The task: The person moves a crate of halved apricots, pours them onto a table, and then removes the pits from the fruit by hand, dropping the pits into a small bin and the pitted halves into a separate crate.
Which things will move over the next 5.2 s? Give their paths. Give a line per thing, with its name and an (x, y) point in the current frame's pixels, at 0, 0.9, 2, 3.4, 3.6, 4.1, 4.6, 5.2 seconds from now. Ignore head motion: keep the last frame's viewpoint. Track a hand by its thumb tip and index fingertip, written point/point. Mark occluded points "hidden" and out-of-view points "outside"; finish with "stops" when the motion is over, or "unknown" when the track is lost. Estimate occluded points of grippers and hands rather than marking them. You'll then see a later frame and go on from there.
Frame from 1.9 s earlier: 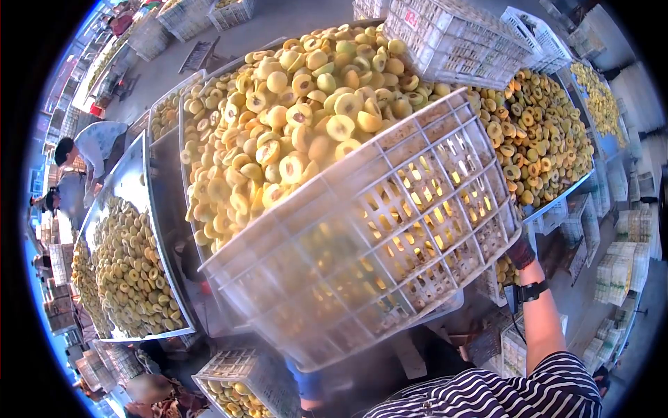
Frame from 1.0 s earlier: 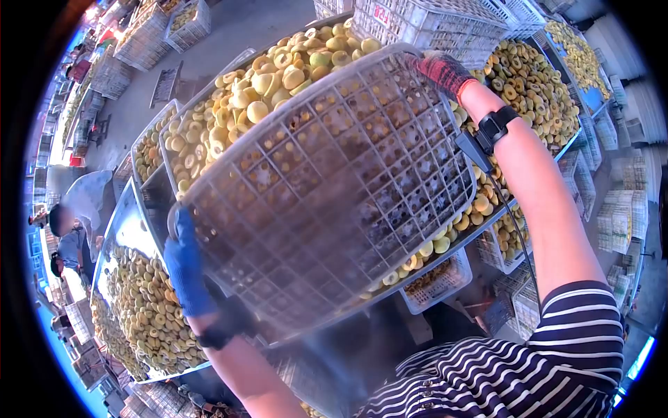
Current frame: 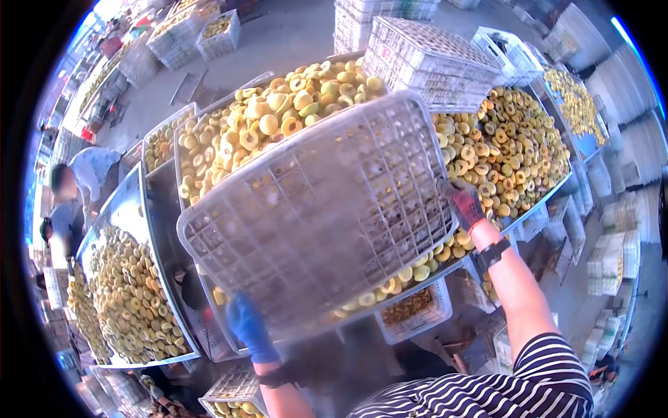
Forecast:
large white perforated crate: (318, 214) (318, 144) (340, 154) (412, 180) (423, 184) (436, 179) (478, 182) (567, 282)
left hand: (239, 297)/(243, 295) (183, 178)/(191, 201) (186, 178)/(193, 191) (230, 211)/(219, 176) (252, 213)/(241, 178) (226, 190)/(220, 158) (239, 176)/(229, 144) (497, 237)/(485, 218)
right hand: (442, 185)/(442, 186) (425, 90)/(426, 89) (449, 108)/(444, 108) (498, 136)/(494, 133) (502, 141)/(498, 138) (516, 153)/(512, 150) (540, 169)/(536, 166) (578, 307)/(571, 306)

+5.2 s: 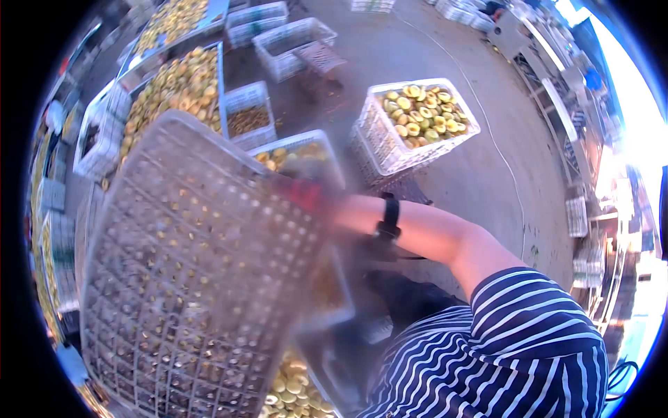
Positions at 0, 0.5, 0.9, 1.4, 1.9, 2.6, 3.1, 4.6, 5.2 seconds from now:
large white perforated crate: (198, 277) (356, 212) (407, 201) (445, 111) (439, 102) (426, 95) (418, 84) stops
small folding stool: (407, 191) (407, 191) (407, 191) (407, 191) (407, 191) (407, 191) (407, 191) (386, 221) (403, 207)
left hand: (171, 403)/(166, 399) (270, 289)/(272, 295) (335, 262)/(336, 262) (413, 111)/(407, 110) (419, 87)/(411, 86) (386, 263)/(379, 260) (412, 371)/(410, 367) (322, 317)/(326, 313) (331, 300)/(333, 298)
right hand: (272, 183)/(278, 186) (465, 169)/(461, 164) (517, 175)/(512, 169) (526, 99)/(520, 92) (505, 93)/(500, 88) (457, 88)/(452, 81) (439, 227)/(435, 221) (377, 260)/(379, 258) (391, 244)/(394, 241)

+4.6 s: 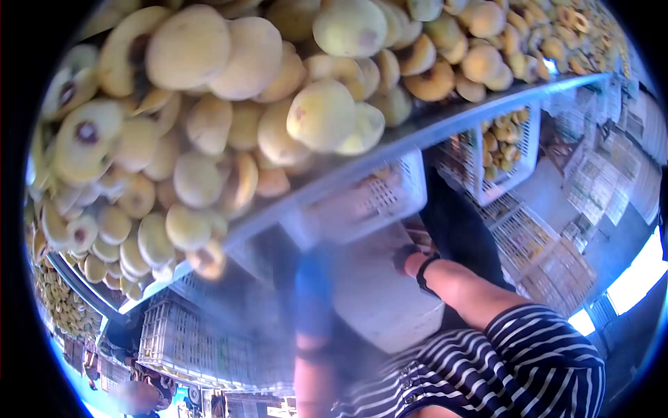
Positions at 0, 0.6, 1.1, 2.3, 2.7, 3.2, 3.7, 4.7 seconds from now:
small folding stool: (420, 238) (432, 250) (386, 265) hidden (365, 243) stops
white slotted collecting crate: (225, 288) (225, 288) (225, 288) (225, 288) (225, 288) (224, 274) (222, 272) (219, 286)
left hand: (327, 251)/(329, 245) (348, 239)/(351, 239) (344, 232)/(340, 220) (323, 333)/(301, 314) (269, 373)/(259, 366) (282, 283)/(276, 278) (277, 281)/(276, 273) (276, 282)/(269, 274)
right hand: (398, 266)/(396, 262) (405, 262)/(406, 262) (400, 247)/(400, 245) (391, 199)/(390, 195) (381, 266)/(375, 259) (232, 238)/(230, 222) (205, 184)/(207, 175) (277, 259)/(252, 251)

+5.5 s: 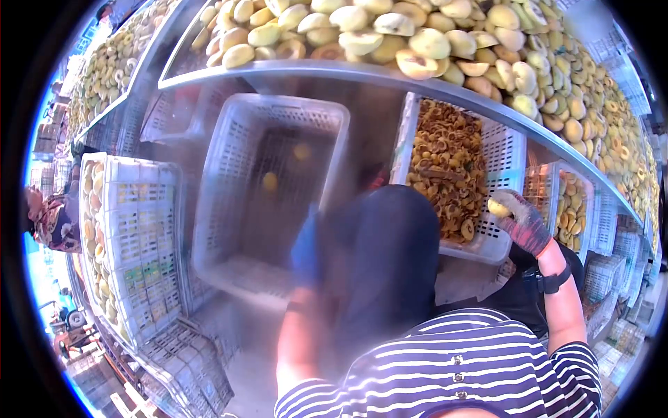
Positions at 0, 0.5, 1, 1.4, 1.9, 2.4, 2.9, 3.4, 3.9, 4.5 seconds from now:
white slotted collecting crate: (271, 193) (259, 183) stops
yellow apricot half: (498, 208) (477, 197) (483, 186) (468, 176) (469, 167) (516, 187) (573, 207) (490, 117) (493, 121) (551, 159)
small pitting knife: (449, 173) (449, 173) (449, 173) (449, 173) hidden hidden hidden (454, 179) (495, 146) (539, 180)
left hand: (318, 232)/(311, 207) (344, 209)/(340, 187) (350, 193)/(346, 181) (356, 200)/(353, 196) (335, 210)/(334, 206) (325, 211)/(330, 200) (583, 211)/(567, 183) (498, 135)/(498, 91) (494, 102)/(490, 94) (558, 149)/(555, 140)
right hand: (500, 220)/(496, 196) (479, 211)/(475, 188) (485, 198)/(481, 177) (473, 189)/(465, 169) (469, 184)/(465, 160) (511, 203)/(521, 176) (564, 230)/(586, 200) (454, 184)/(451, 178) (489, 163)/(493, 150) (532, 197)/(539, 187)

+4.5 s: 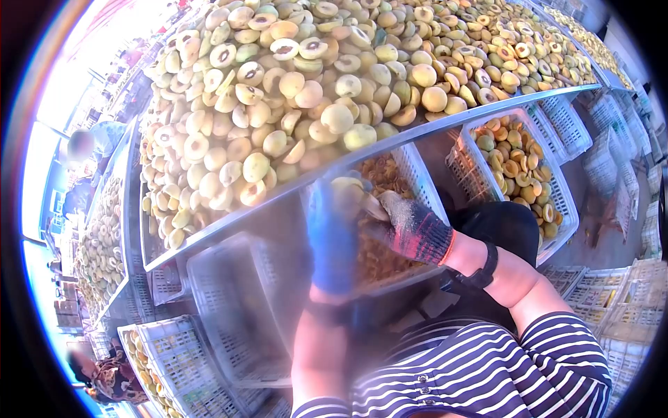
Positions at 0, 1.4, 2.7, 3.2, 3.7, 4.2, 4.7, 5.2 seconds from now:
yellow apricot half: (347, 195) (382, 218) hidden hidden hidden hidden hidden hidden
yellow apricot half: hidden hidden (418, 243) (345, 198) (344, 198) (358, 201) (368, 200) (377, 212)
small pitting knife: (374, 207) (380, 245) hidden (376, 177) (368, 210) (372, 222) (379, 224) (383, 235)
left hand: (338, 187)/(348, 172) (375, 186)/(390, 200) (314, 214)/(315, 205) (325, 189)/(339, 172) (338, 189)/(346, 176) (334, 187)/(352, 179) (352, 187)/(361, 179) (353, 186)/(378, 194)
right hand: (369, 229)/(379, 211) (389, 262)/(374, 260) (414, 248)/(413, 242) (374, 205)/(370, 190) (366, 229)/(363, 212) (368, 248)/(361, 236) (368, 248)/(365, 237) (386, 241)/(387, 260)

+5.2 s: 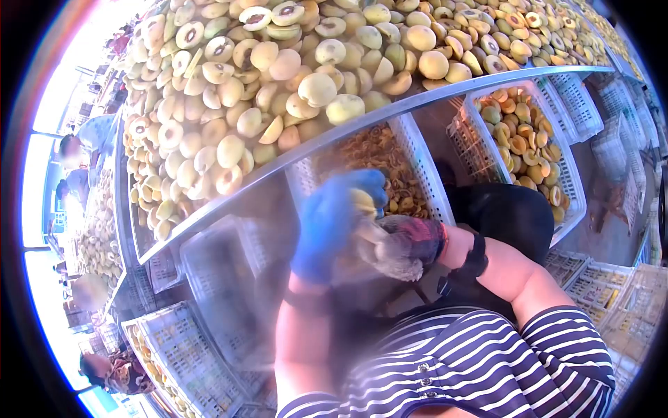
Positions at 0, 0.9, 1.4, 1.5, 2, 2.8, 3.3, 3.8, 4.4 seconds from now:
yellow apricot half: (229, 180) (280, 182) (329, 190) (326, 188) (344, 190) hidden hidden hidden hidden
yellow apricot half: (230, 150) (230, 150) (230, 150) (230, 150) (230, 150) (227, 167) (244, 180) (325, 199) (315, 188)
small pitting knife: (368, 230) (364, 186) (358, 189) (354, 203) (355, 218) (391, 213) (372, 189) (343, 178) (349, 168)
left hand: (330, 175)/(363, 180) (287, 205)/(267, 168) (335, 185)/(322, 156) (298, 173)/(321, 150) (318, 168)/(346, 159) (237, 174)/(212, 162) (225, 181)/(227, 159) (338, 217)/(314, 175) (296, 177)/(311, 156)
right hand: (370, 240)/(373, 260) (362, 219)/(354, 199) (353, 218)/(356, 187) (349, 232)/(351, 202) (352, 244)/(351, 249) (396, 230)/(392, 207) (365, 217)/(364, 196) (334, 229)/(333, 199) (347, 203)/(346, 174)

